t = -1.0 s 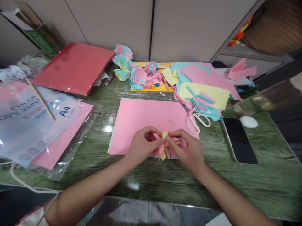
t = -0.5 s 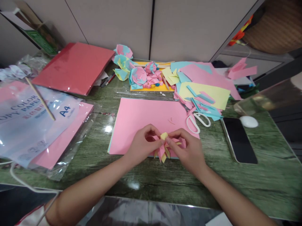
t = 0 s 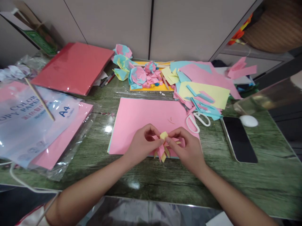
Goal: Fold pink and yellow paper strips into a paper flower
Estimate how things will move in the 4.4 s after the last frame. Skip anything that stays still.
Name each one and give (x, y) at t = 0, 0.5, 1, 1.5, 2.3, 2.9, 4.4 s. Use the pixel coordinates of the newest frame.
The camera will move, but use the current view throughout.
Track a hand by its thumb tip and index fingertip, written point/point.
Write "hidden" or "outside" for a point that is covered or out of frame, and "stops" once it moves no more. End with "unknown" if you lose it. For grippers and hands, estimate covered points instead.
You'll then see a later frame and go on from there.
right hand: (167, 139)/(169, 138) (168, 139)/(168, 137) (168, 139)/(167, 138) (167, 141)/(170, 140) (167, 139)/(172, 139) (169, 143)/(173, 143) (166, 142)/(169, 139)

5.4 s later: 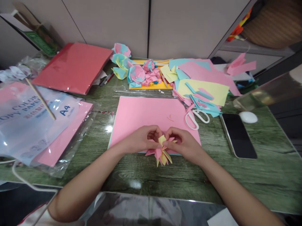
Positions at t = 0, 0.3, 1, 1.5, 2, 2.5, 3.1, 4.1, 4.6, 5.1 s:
pink and yellow paper strip flower: (161, 150) (161, 151) (159, 161) (158, 157) (157, 154) (156, 155) (157, 155) (158, 149) stops
left hand: (163, 147)/(161, 141) (162, 147)/(160, 143) (162, 155)/(162, 152) (161, 150)/(161, 148) (162, 146)/(160, 144) (164, 145)/(160, 145) (163, 145)/(157, 145) (162, 140)/(160, 138) (159, 141)/(159, 138) (160, 140)/(159, 138)
right hand: (163, 144)/(167, 142) (163, 145)/(166, 143) (164, 158)/(166, 152) (163, 153)/(168, 150) (162, 145)/(165, 145) (161, 146)/(164, 146) (161, 145)/(163, 146) (164, 140)/(164, 141) stops

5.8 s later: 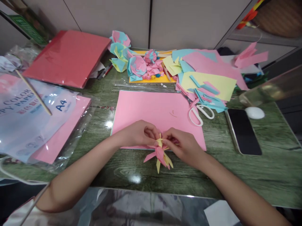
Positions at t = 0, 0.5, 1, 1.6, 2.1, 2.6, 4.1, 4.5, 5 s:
pink and yellow paper strip flower: (160, 153) (164, 154) (172, 148) (171, 147) (169, 147) (163, 157) (165, 150) stops
left hand: (160, 146)/(158, 142) (162, 147)/(161, 143) (165, 131)/(163, 133) (167, 138)/(164, 137) (165, 140)/(161, 137) (163, 149)/(160, 146) (161, 147)/(160, 145) (160, 144)/(159, 142) (160, 145)/(160, 145)
right hand: (164, 142)/(164, 142) (168, 141)/(168, 141) (174, 127)/(172, 131) (174, 129)/(173, 129) (180, 120)/(174, 125) (167, 150)/(167, 148) (169, 145)/(168, 145) (167, 141)/(166, 143) (167, 146)/(165, 146)

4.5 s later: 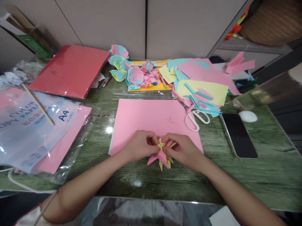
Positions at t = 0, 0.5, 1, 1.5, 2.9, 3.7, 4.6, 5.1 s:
pink and yellow paper strip flower: (162, 154) (162, 156) (162, 155) (161, 155) (160, 154) (162, 145) (164, 136) (160, 136)
left hand: (158, 150)/(157, 149) (159, 151)/(159, 151) (158, 151)/(157, 150) (157, 151)/(157, 150) (157, 149)/(158, 146) (163, 155)/(165, 138) (162, 142)/(160, 128) (163, 137)/(160, 133)
right hand: (165, 148)/(164, 149) (165, 152)/(163, 153) (164, 150)/(165, 153) (164, 150)/(165, 152) (162, 149)/(162, 149) (167, 143)/(167, 145) (172, 134)/(173, 133) (169, 135)/(170, 135)

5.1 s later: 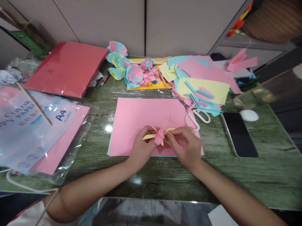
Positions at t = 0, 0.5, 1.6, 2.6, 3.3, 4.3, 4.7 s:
pink and yellow paper strip flower: (160, 136) (159, 136) (159, 134) (161, 137) (159, 137) (162, 148) (161, 155)
left hand: (163, 137)/(160, 133) (163, 136)/(157, 134) (161, 135)/(157, 132) (165, 139)/(161, 130) (165, 141)/(160, 130) (165, 148)/(167, 138) (165, 157)/(168, 149)
right hand: (169, 135)/(170, 135) (169, 133)/(170, 135) (167, 138)/(166, 136) (170, 140)/(173, 146) (167, 142)/(172, 149) (169, 147)/(170, 145) (167, 158)/(167, 157)

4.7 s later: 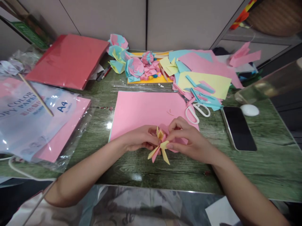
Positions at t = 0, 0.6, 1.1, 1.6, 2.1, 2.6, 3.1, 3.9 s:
pink and yellow paper strip flower: (160, 144) (159, 149) (158, 152) (158, 158) (170, 126) (169, 124) stops
left hand: (164, 146)/(167, 139) (163, 154)/(166, 147) (162, 152)/(164, 146) (159, 159)/(165, 157) (156, 118)/(160, 118) (165, 132)/(163, 127) (165, 132)/(162, 128) (164, 130)/(160, 126)
right hand: (166, 146)/(165, 146) (164, 150)/(164, 153) (167, 155)/(164, 155) (167, 160)/(164, 163) (171, 132)/(176, 134) (169, 130)/(173, 133) (170, 130)/(171, 130) (169, 129)/(169, 129)

